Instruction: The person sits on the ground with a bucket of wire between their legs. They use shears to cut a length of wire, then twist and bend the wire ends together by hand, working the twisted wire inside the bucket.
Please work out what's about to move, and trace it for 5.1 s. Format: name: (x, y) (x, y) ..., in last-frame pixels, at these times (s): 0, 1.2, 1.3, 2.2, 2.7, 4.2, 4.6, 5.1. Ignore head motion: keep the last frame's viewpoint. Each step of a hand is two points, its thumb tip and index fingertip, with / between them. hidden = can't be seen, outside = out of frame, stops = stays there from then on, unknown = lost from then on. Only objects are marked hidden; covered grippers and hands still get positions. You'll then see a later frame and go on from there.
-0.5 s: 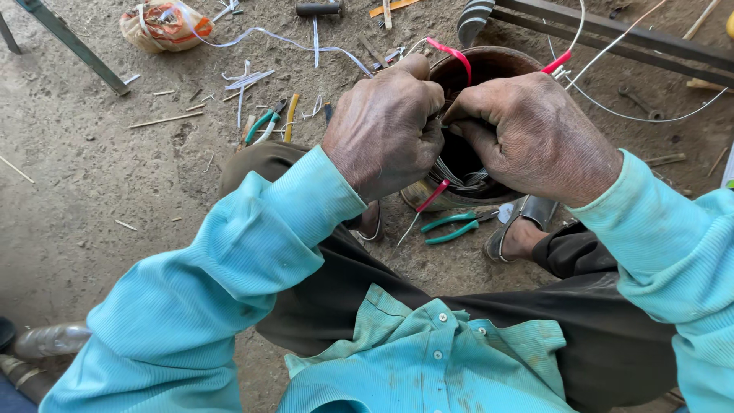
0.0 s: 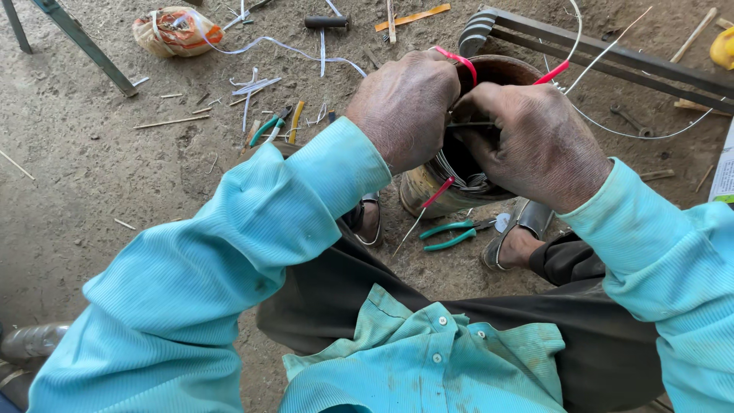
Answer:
left hand: (429, 116)/(442, 109) (445, 135)/(448, 124) (438, 141)/(445, 128) (434, 124)/(449, 116) (448, 130)/(451, 114) (425, 123)/(440, 110) (435, 125)/(458, 104) (434, 141)/(438, 123)

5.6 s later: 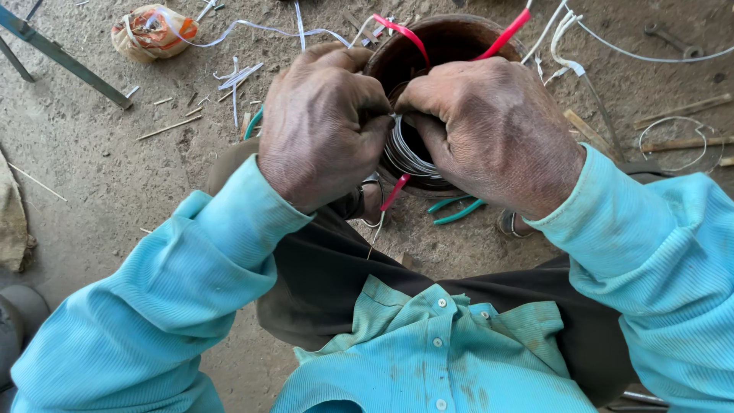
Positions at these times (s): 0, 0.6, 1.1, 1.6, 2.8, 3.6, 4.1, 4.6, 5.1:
right hand: (415, 126)/(406, 104) (419, 124)/(408, 108) (416, 134)/(412, 115) (417, 134)/(411, 117) (409, 125)/(413, 113) (415, 130)/(412, 116) (416, 134)/(410, 120) (423, 138)/(415, 124) (423, 131)/(415, 110)

